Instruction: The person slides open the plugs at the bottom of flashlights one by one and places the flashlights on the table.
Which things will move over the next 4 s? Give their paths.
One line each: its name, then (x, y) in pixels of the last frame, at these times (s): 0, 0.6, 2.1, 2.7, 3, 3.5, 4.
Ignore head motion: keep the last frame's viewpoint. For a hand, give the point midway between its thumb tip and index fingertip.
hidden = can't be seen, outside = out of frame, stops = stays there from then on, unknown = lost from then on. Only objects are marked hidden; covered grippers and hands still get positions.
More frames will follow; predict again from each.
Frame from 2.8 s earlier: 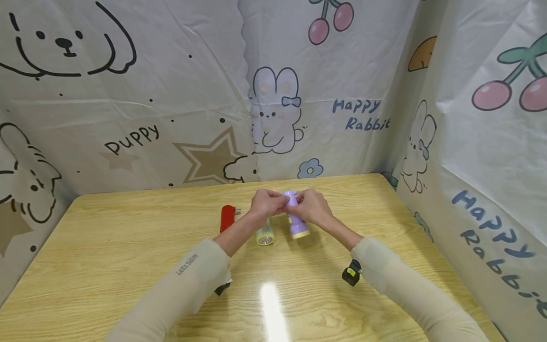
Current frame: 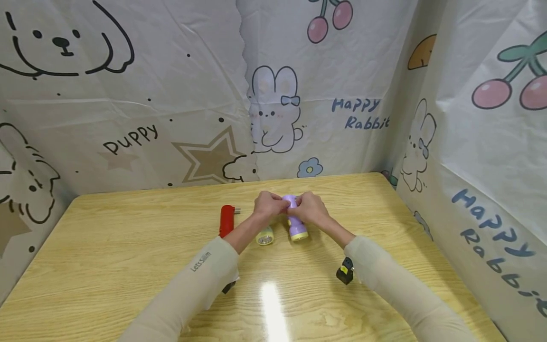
left hand: (281, 202) (281, 203) (279, 201) (274, 198) (270, 195) (263, 190) (254, 186)

